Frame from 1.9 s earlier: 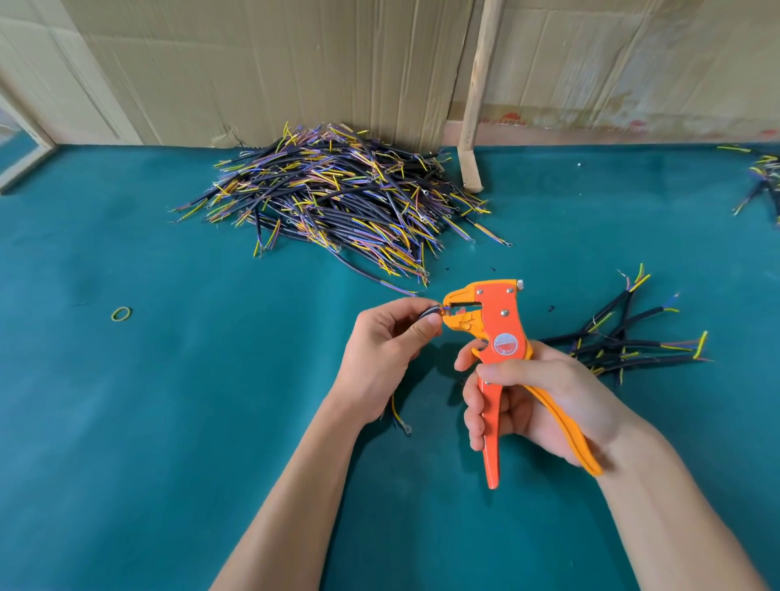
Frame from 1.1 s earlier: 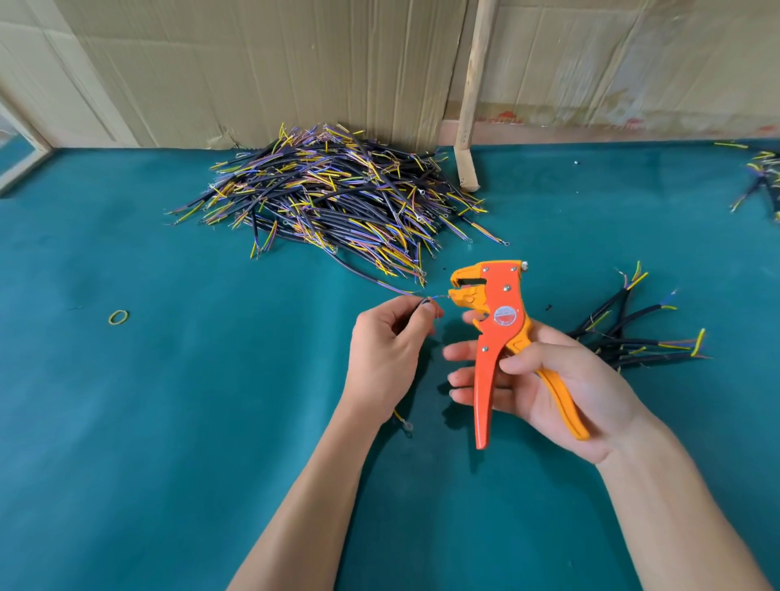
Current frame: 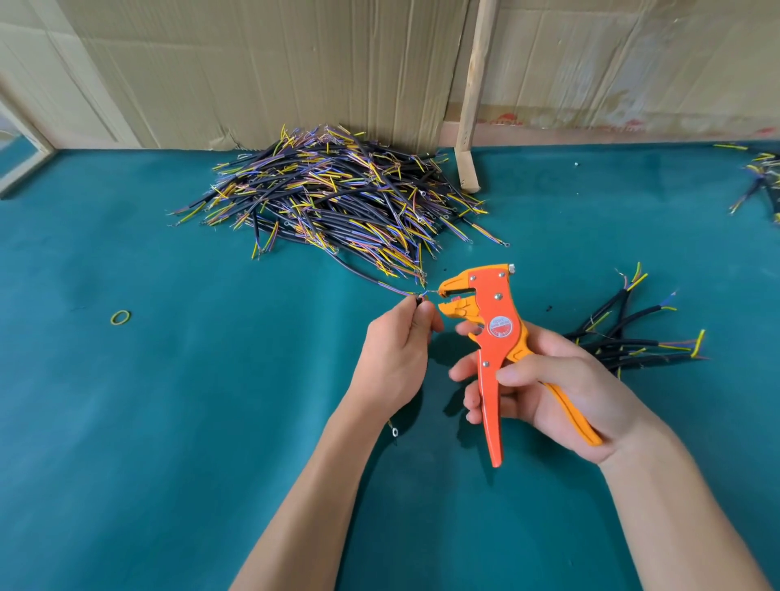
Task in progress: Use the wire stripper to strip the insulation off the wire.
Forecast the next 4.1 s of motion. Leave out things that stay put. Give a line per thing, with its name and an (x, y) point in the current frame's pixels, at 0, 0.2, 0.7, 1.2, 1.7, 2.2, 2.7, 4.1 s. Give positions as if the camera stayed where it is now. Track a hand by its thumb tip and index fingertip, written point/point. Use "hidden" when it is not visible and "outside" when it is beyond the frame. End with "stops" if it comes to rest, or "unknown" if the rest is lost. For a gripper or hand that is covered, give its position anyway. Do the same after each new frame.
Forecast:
orange and red wire stripper: (500, 341) (505, 343) (515, 349) (511, 351) (510, 352) (523, 354) (531, 361) (519, 362)
short black wire with colored leads: (400, 353) (407, 354) (408, 357) (400, 359) (401, 361) (410, 363) (420, 366) (423, 351)
left hand: (424, 299)/(434, 333) (433, 310)/(438, 340) (437, 319)/(442, 343) (435, 316)/(440, 347) (438, 323)/(437, 351) (441, 332)/(436, 354) (449, 334)/(441, 352) (436, 334)/(429, 349)
right hand: (494, 377)/(457, 333) (491, 375)/(460, 335) (493, 379)/(465, 341) (496, 381)/(467, 345) (494, 378)/(461, 348) (504, 376)/(470, 349) (514, 388)/(483, 356) (501, 381)/(467, 360)

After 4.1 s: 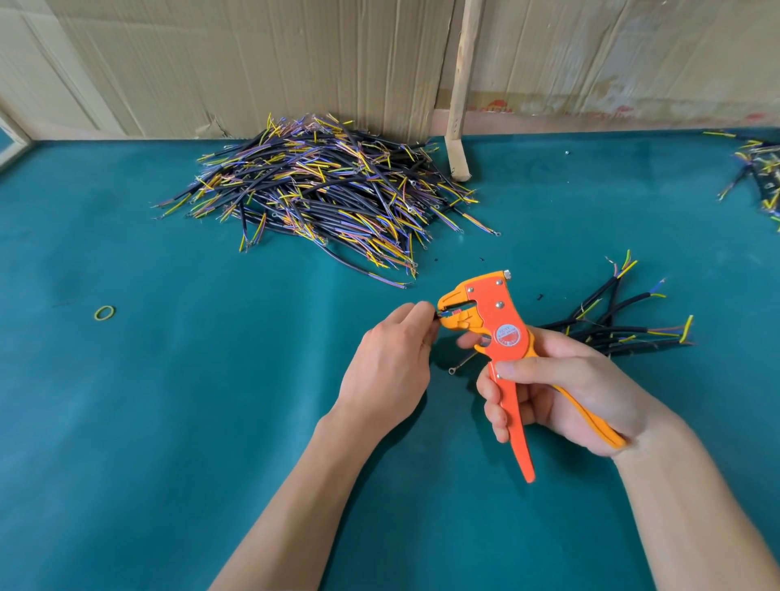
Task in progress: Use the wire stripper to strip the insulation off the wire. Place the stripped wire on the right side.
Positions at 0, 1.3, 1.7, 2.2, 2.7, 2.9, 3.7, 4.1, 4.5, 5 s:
orange and red wire stripper: (509, 350) (515, 347) (514, 346) (514, 336) (565, 303) (581, 298) (668, 292) (620, 289) (616, 283) (539, 303)
short black wire with colored leads: (414, 341) (415, 341) (413, 342) (412, 339) (400, 346) (417, 327) (545, 329) hidden hidden hidden
short black wire with colored leads: hidden hidden hidden hidden hidden hidden hidden hidden (478, 179) (441, 269)
left hand: (427, 325)/(420, 339) (428, 322)/(421, 339) (426, 323)/(420, 338) (423, 321)/(416, 337) (432, 302)/(444, 317) (456, 283)/(474, 291) (588, 274)/(603, 267) (429, 214)/(437, 217) (498, 172)/(501, 172) (408, 218)/(396, 223)
right hand: (492, 369)/(458, 349) (493, 358)/(456, 347) (494, 362)/(457, 348) (482, 353)/(449, 334) (531, 319)/(509, 286) (552, 310)/(525, 279) (673, 285)/(621, 252) (613, 295)/(561, 261) (616, 298)/(544, 260) (502, 349)/(493, 296)

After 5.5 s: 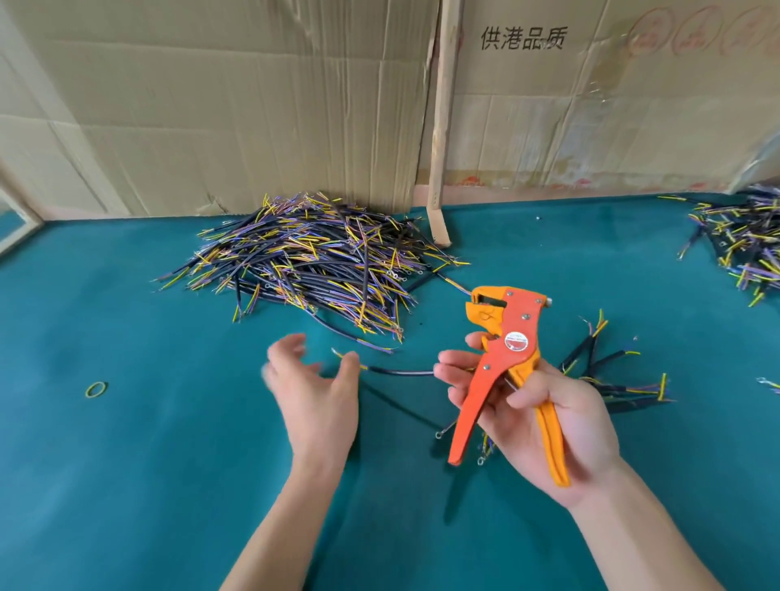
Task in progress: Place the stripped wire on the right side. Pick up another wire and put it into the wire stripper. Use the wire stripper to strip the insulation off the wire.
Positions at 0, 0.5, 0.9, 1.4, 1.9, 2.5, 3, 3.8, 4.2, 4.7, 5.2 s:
orange and red wire stripper: (512, 356) (484, 335) (476, 337) (472, 345) (461, 349) (467, 348) (483, 345) (471, 362) (472, 369) (496, 352) (496, 356)
short black wire with colored leads: (402, 373) (385, 371) (382, 367) (379, 377) (373, 378) (381, 373) (386, 383) (378, 390) (389, 401) (403, 408) (397, 425)
left hand: (345, 356)/(313, 342) (421, 355)/(432, 358) (406, 349)/(418, 348) (407, 365)/(418, 353) (406, 354)/(409, 355) (401, 356)/(405, 360) (431, 374)/(419, 376) (418, 385)/(407, 361) (430, 414)/(411, 386) (420, 388)/(447, 374) (429, 396)/(449, 373)
right hand: (513, 413)/(462, 343) (477, 359)/(444, 321) (460, 364)/(437, 323) (454, 371)/(439, 335) (440, 375)/(431, 341) (449, 369)/(432, 340) (465, 364)/(444, 341) (454, 381)/(437, 363) (445, 383)/(435, 375) (466, 357)/(462, 351) (466, 365)/(460, 353)

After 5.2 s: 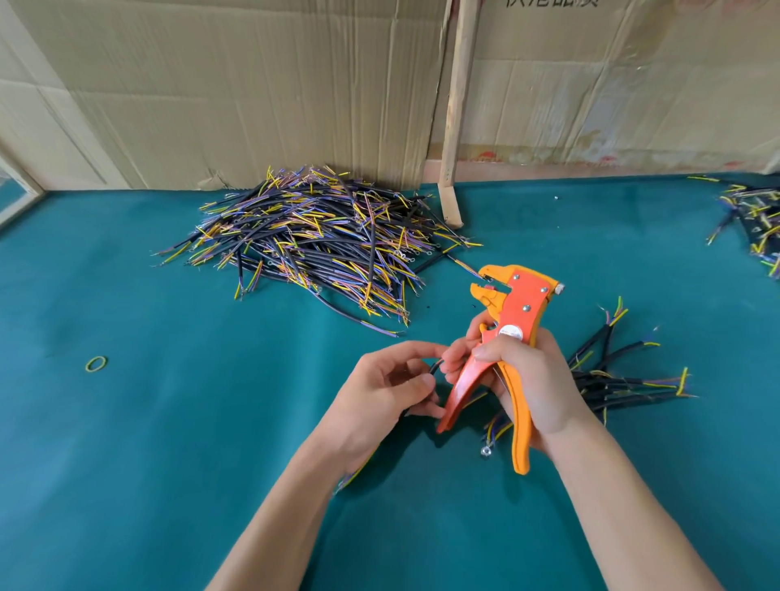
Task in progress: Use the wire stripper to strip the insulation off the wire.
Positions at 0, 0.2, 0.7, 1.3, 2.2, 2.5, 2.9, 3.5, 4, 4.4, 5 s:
orange and red wire stripper: (507, 344) (515, 339) (486, 348) (488, 349) (498, 338) (490, 359) (491, 395) (491, 408) stops
short black wire with colored leads: (400, 411) (391, 416) (386, 415) (388, 423) (386, 412) (382, 408) (379, 406) stops
left hand: (434, 382)/(456, 359) (419, 382)/(440, 369) (415, 381)/(426, 363) (426, 383)/(434, 365) (412, 365)/(410, 339) (407, 363)/(406, 339) (408, 365)/(412, 341) (417, 371)/(425, 352) stops
right hand: (475, 352)/(469, 339) (480, 350)/(475, 339) (454, 359)/(447, 350) (455, 356)/(451, 349) (471, 351)/(455, 330) (472, 362)/(460, 350) (466, 407)/(465, 399) (461, 427)/(439, 423) (454, 429)/(449, 438) (457, 427)/(452, 437) (455, 426)/(456, 439)

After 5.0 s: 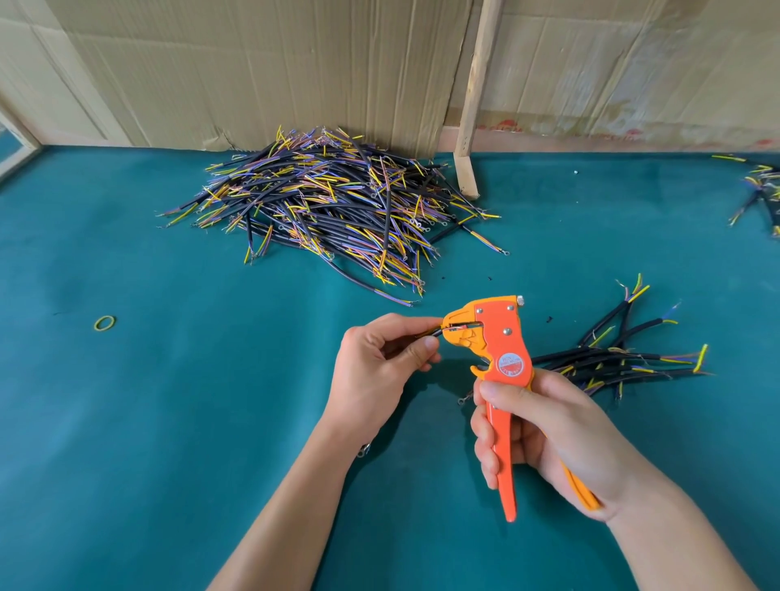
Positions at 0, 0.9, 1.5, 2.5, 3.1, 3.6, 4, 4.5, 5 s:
orange and red wire stripper: (512, 379) (554, 317) (543, 307) (519, 316) (518, 317) (515, 318) (527, 315) (517, 323) (494, 331)
left hand: (435, 341)/(443, 322) (437, 339)/(447, 319) (441, 346)/(439, 330) (442, 347)/(446, 328) (438, 350)/(458, 314) (437, 348)/(450, 339) (437, 347)/(451, 343) (432, 347)/(452, 340) (437, 330)/(425, 339)
right hand: (476, 393)/(474, 406) (512, 344)/(501, 315) (520, 321)/(494, 304) (496, 329)/(475, 316) (493, 335)/(474, 321) (489, 337)/(472, 321) (495, 336)/(478, 316) (486, 342)/(469, 326) (464, 349)/(443, 336)

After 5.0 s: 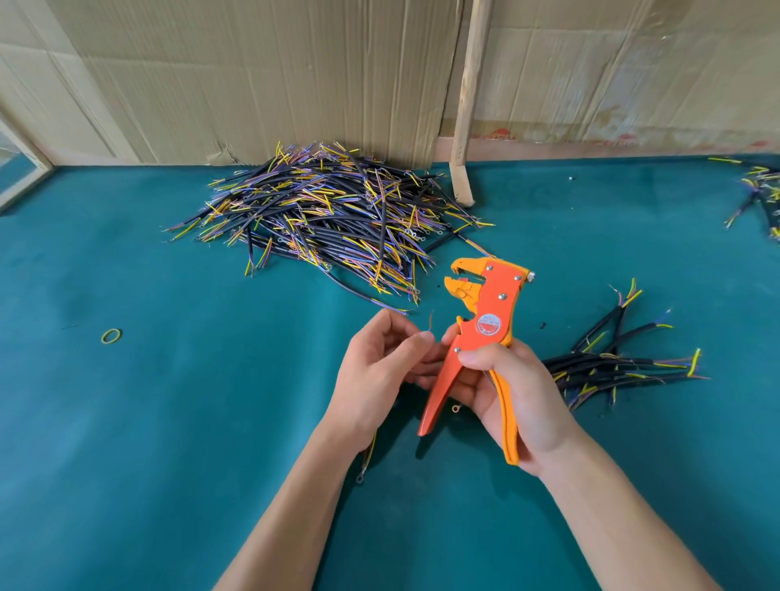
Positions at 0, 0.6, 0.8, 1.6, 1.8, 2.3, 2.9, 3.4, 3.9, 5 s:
orange and red wire stripper: (484, 339) (484, 356) (493, 368) (518, 389) (518, 387) (517, 386) (506, 397) (494, 399) (535, 344) (510, 316)
short black wire with colored leads: (388, 378) (385, 359) (392, 365) (400, 371) (399, 372) (397, 373) (395, 373) (400, 363) (391, 366) (402, 363)
left hand: (429, 338)/(418, 348) (416, 337)/(408, 337) (420, 349)/(419, 343) (437, 357)/(437, 355) (436, 358)/(437, 353) (428, 365)/(438, 358) (428, 361)/(433, 358) (453, 374)/(421, 356) (432, 348)/(422, 353) (439, 356)/(450, 356)
right hand: (455, 357)/(434, 344) (468, 385)/(439, 379) (475, 389)/(443, 393) (494, 408)/(474, 415) (496, 406)/(476, 414) (494, 404)/(478, 417) (474, 414)/(467, 422) (459, 414)/(455, 420) (499, 360)/(486, 349) (481, 327)/(466, 319)

